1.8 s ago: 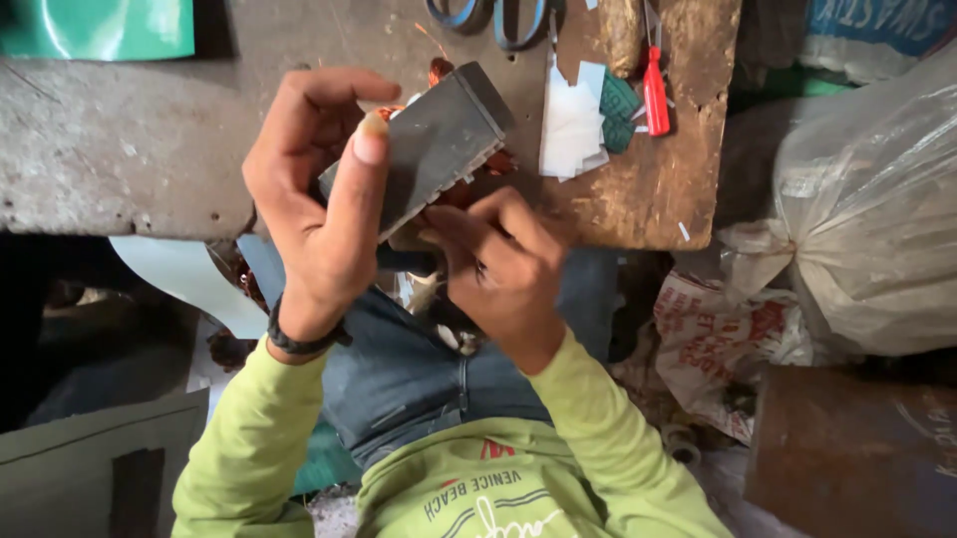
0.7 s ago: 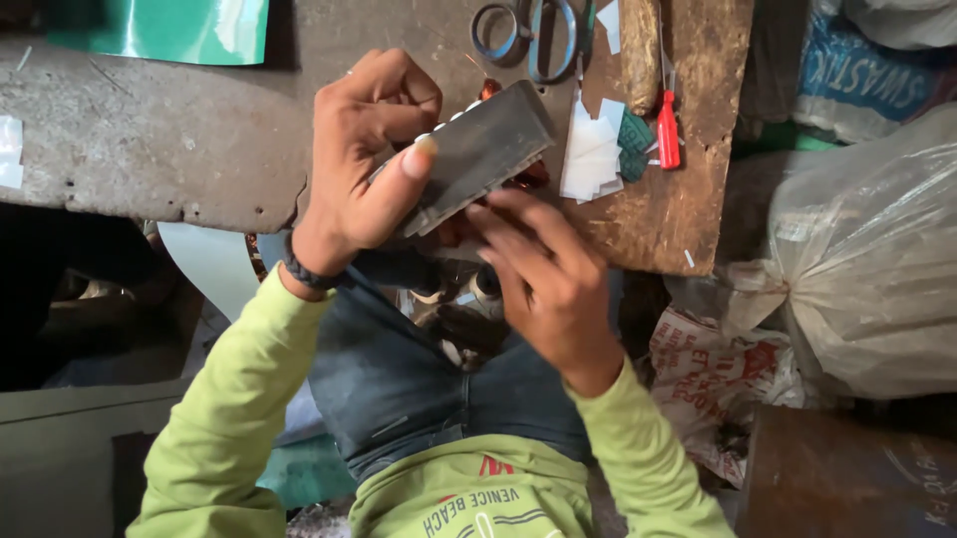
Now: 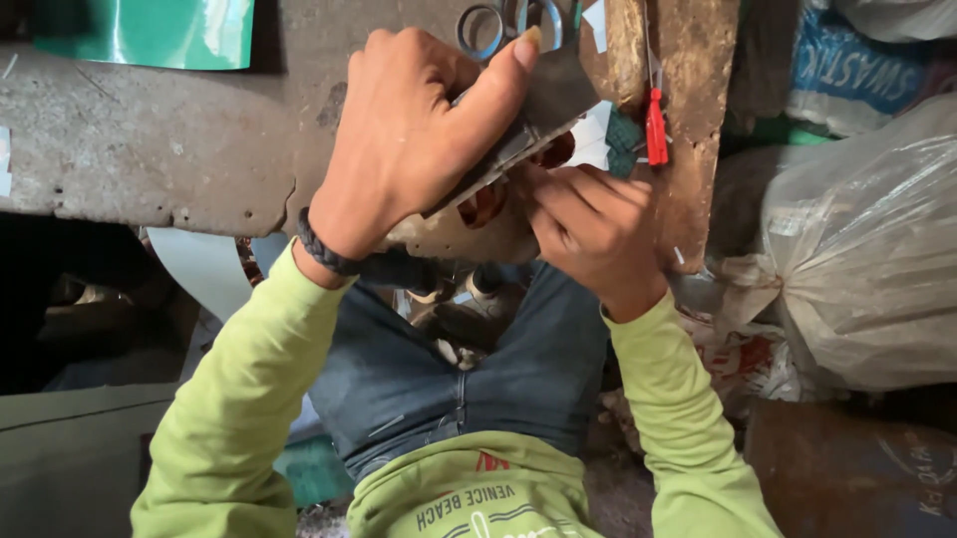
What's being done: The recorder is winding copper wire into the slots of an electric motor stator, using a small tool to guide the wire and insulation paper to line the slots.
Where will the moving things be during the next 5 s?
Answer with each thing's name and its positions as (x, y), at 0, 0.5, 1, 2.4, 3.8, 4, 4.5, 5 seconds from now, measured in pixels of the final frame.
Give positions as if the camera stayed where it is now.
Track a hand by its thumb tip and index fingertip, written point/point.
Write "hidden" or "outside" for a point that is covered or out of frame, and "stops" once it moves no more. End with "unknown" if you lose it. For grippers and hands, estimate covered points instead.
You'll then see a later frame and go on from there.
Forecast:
grey motor stator with copper windings: (520, 127) (522, 124) (443, 144) (438, 179) (438, 180) (440, 175) (436, 164) (435, 167)
left hand: (525, 55)/(461, 117) (520, 58)/(465, 109) (343, 126)/(323, 27) (406, 264)/(393, 199) (403, 191)/(403, 175) (425, 190)/(439, 159) (413, 140)/(436, 143) (427, 194)/(448, 165)
right hand: (552, 189)/(530, 167) (528, 185)/(527, 183) (600, 239)/(602, 214) (464, 242)/(482, 197) (450, 248)/(491, 174) (538, 282)/(549, 176) (513, 207)/(489, 161) (505, 235)/(481, 194)

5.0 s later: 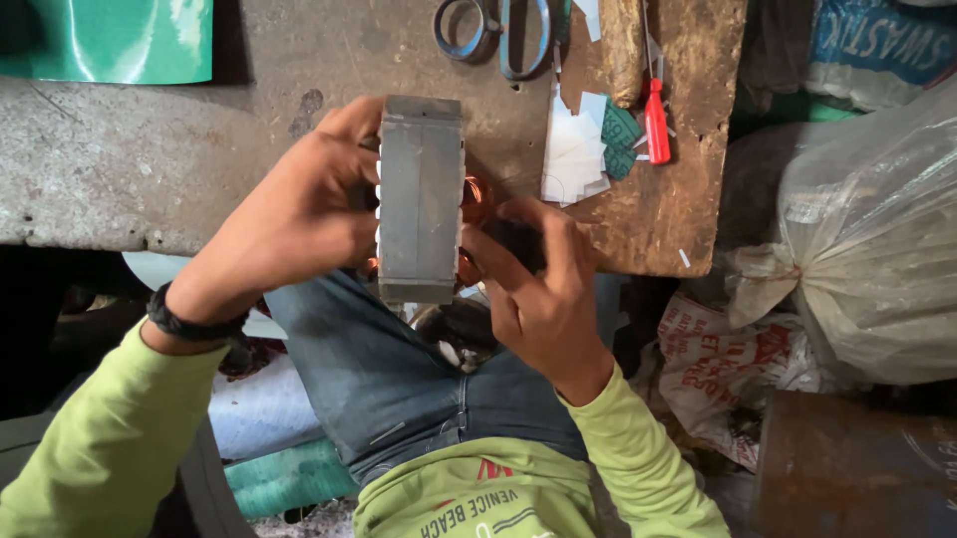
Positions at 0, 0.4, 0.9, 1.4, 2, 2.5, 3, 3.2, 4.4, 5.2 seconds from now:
grey motor stator with copper windings: (420, 200) (419, 211) (429, 220) (471, 173) (467, 181) (466, 182) (464, 187) (468, 191) (464, 190) (458, 196)
left hand: (411, 232)/(433, 199) (401, 208)/(433, 198) (407, 232)/(405, 199) (446, 176)/(435, 157) (422, 193)/(430, 170) (409, 206)/(423, 186) (411, 216)/(436, 181) (392, 250)/(439, 189) (398, 216)/(414, 197) (398, 236)/(411, 204)
right hand: (499, 266)/(469, 228) (506, 264)/(470, 211) (417, 323)/(475, 230) (425, 269)/(514, 179) (498, 234)/(509, 214) (498, 243)/(510, 213) (494, 257)/(508, 231) (484, 246)/(504, 230) (485, 245)/(501, 227) (523, 239)/(502, 231)

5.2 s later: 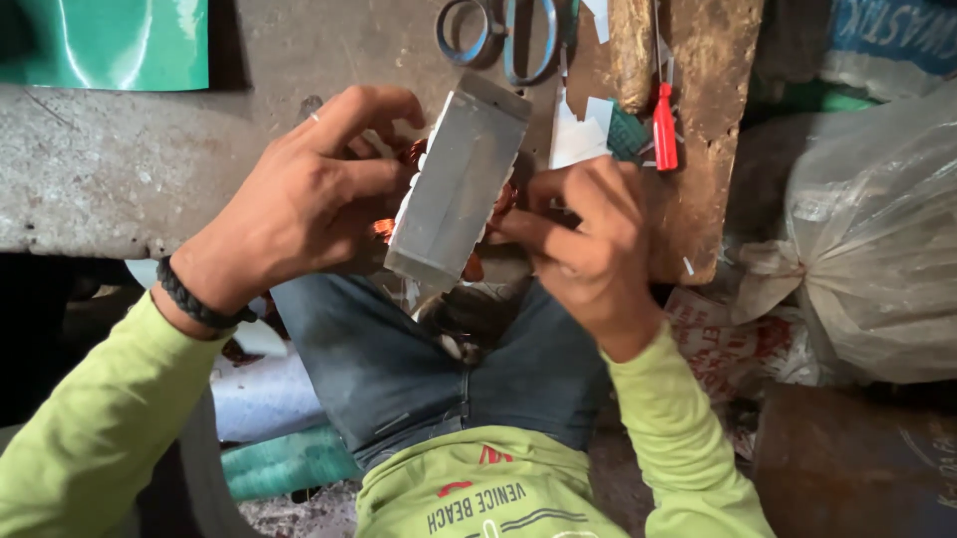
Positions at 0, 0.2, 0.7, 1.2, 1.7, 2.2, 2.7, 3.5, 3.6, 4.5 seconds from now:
left hand: (397, 223)/(410, 192) (400, 223)/(414, 180) (398, 221)/(415, 183) (396, 236)/(430, 188) (407, 208)/(432, 173) (408, 197)/(407, 184) (390, 278)/(405, 183) (396, 191)/(418, 171) (396, 195)/(414, 171) (411, 206)/(412, 190)
right hand: (525, 226)/(504, 219) (526, 227)/(534, 202) (501, 256)/(558, 169) (535, 240)/(498, 189) (484, 225)/(494, 199) (488, 227)/(500, 206) (469, 239)/(486, 214) (490, 252)/(499, 231) (486, 250)/(497, 231) (485, 252)/(492, 222)

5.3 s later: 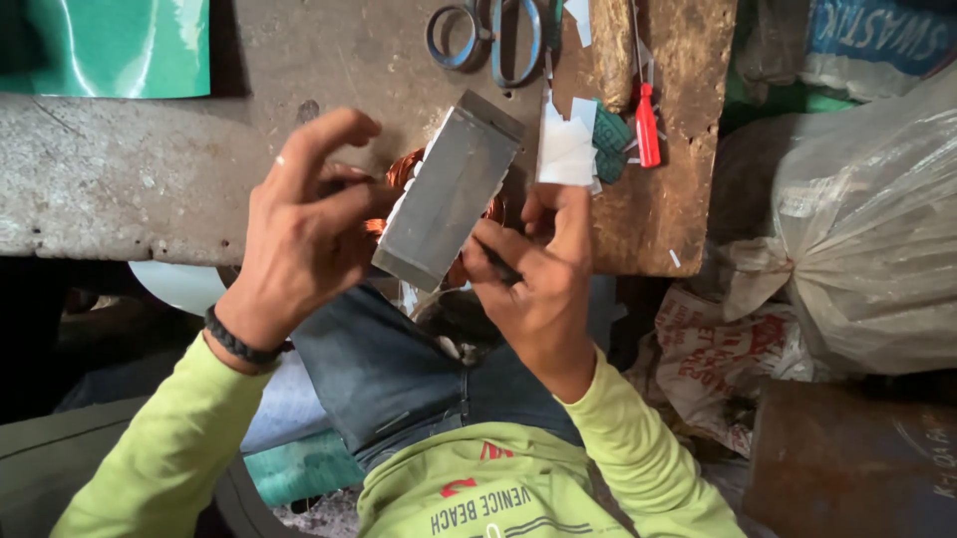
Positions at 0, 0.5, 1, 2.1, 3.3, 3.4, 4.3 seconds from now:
grey motor stator with copper windings: (449, 191) (437, 187) (443, 193) (445, 202) (448, 198) (434, 179) (430, 174)
small white insulation paper strip: hidden hidden (565, 352) (466, 255) (434, 246) (431, 245) (424, 234)
left hand: (371, 215)/(403, 187) (421, 275)/(384, 209) (410, 266)/(386, 212) (412, 280)/(376, 211) (416, 193)/(422, 137) (401, 169)/(413, 131) (373, 133)/(407, 120)
right hand: (467, 246)/(477, 222) (681, 452)/(657, 434) (591, 336)/(599, 341) (470, 262)/(473, 243) (454, 255)/(457, 245) (451, 249)/(452, 236) (448, 253)/(443, 239)

